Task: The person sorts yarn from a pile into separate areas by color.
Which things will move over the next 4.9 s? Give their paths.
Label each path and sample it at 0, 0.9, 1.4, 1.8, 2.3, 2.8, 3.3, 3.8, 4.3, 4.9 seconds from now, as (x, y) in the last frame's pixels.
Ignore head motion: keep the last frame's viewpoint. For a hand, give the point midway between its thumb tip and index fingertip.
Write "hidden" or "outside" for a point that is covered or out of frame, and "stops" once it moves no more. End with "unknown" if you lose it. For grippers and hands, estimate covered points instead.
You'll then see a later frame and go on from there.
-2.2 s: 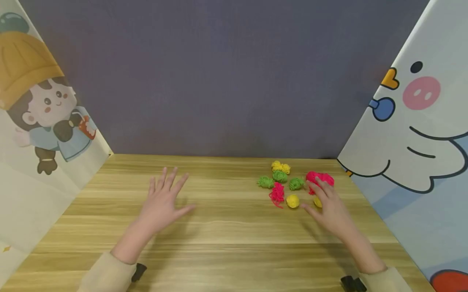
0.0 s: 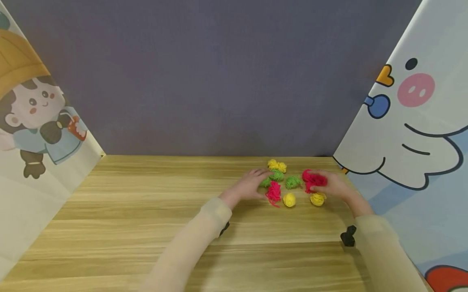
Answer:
small loose pink yarn bundle: (273, 192) (274, 197) (271, 199) (267, 199) (263, 195) (254, 189) (245, 180) (232, 172) (216, 170) (193, 167)
left hand: (274, 187) (279, 199) (275, 202) (270, 202) (267, 198) (258, 191) (248, 183) (234, 175) (217, 173) (194, 170)

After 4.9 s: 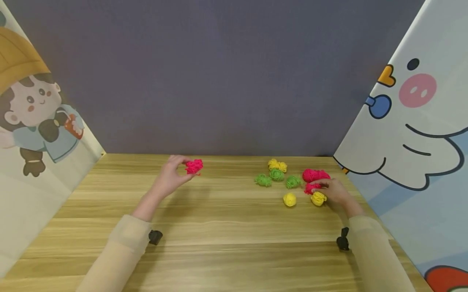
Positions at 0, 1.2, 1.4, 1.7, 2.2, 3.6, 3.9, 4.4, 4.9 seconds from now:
small loose pink yarn bundle: (194, 166) (169, 170) (169, 171) (167, 174) (170, 175) stops
small pink yarn bundle: (310, 188) (311, 188) (311, 189) (311, 189) (311, 189) (313, 186) (314, 180) (311, 172) (297, 166)
left hand: (194, 169) (170, 171) (169, 173) (168, 176) (172, 178) stops
right hand: (315, 189) (316, 189) (316, 189) (316, 189) (315, 189) (315, 186) (316, 181) (310, 172) (296, 166)

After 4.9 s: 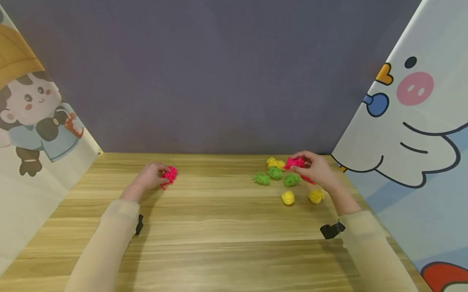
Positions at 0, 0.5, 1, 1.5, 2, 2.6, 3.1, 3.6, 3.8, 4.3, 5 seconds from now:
small pink yarn bundle: (295, 164) (275, 163) (257, 163) (237, 165) (220, 170) (207, 176) (199, 176) (192, 177) (190, 177) stops
right hand: (294, 164) (275, 164) (257, 164) (237, 166) (220, 172) (206, 177) (200, 176) (194, 178) (192, 177) stops

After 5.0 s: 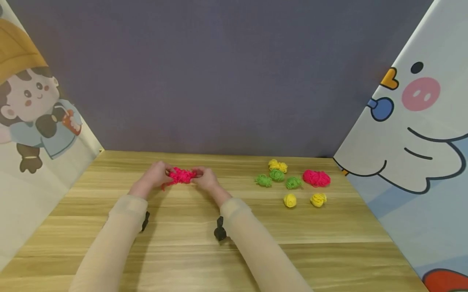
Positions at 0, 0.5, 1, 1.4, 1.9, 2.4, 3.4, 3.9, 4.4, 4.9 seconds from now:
right hand: (191, 175) (196, 172) (205, 169) (214, 166) (234, 159) (264, 153) (315, 158) (324, 163) (330, 168) (330, 173)

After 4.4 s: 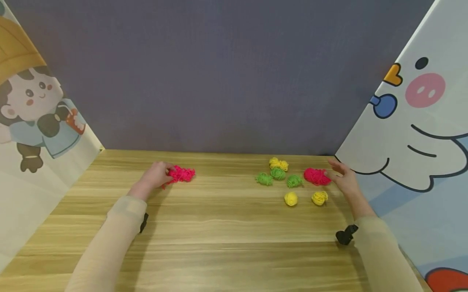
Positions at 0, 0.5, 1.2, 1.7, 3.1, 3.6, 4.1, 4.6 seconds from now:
large pink yarn skein: (317, 177) (317, 177) (318, 177) (318, 177) (323, 170) (320, 167) (315, 162) (305, 159)
right hand: (331, 166) (331, 171) (325, 177) (326, 179) (334, 171) (333, 166) (327, 162) (317, 160)

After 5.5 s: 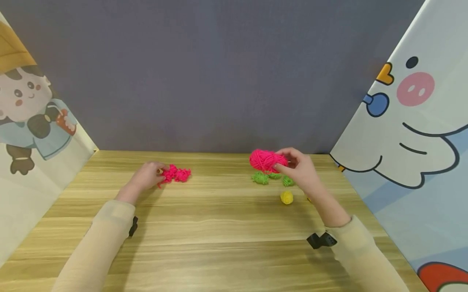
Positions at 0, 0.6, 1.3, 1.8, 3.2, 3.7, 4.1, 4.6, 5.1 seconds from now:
large pink yarn skein: (268, 161) (246, 165) (220, 173) (207, 177) (187, 188) (181, 188) (177, 187) stops
right hand: (278, 161) (257, 164) (229, 173) (215, 177) (194, 185) (187, 186) (184, 185) (189, 185) (204, 181)

